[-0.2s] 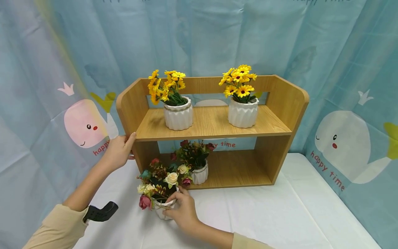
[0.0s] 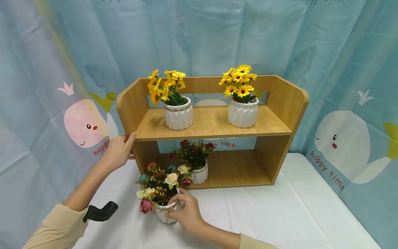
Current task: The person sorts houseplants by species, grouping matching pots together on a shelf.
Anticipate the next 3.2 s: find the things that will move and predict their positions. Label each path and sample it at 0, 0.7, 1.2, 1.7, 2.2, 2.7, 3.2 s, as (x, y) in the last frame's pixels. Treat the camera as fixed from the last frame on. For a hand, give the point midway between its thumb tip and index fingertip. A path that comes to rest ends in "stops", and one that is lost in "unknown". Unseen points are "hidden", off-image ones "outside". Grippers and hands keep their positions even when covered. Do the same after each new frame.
white pot of multicolored roses: (165, 199) (180, 207) (199, 209) (219, 201) (237, 189) (245, 171) (238, 165)
right hand: (162, 215) (184, 221) (205, 223) (225, 216) (240, 201) (245, 183) (236, 174)

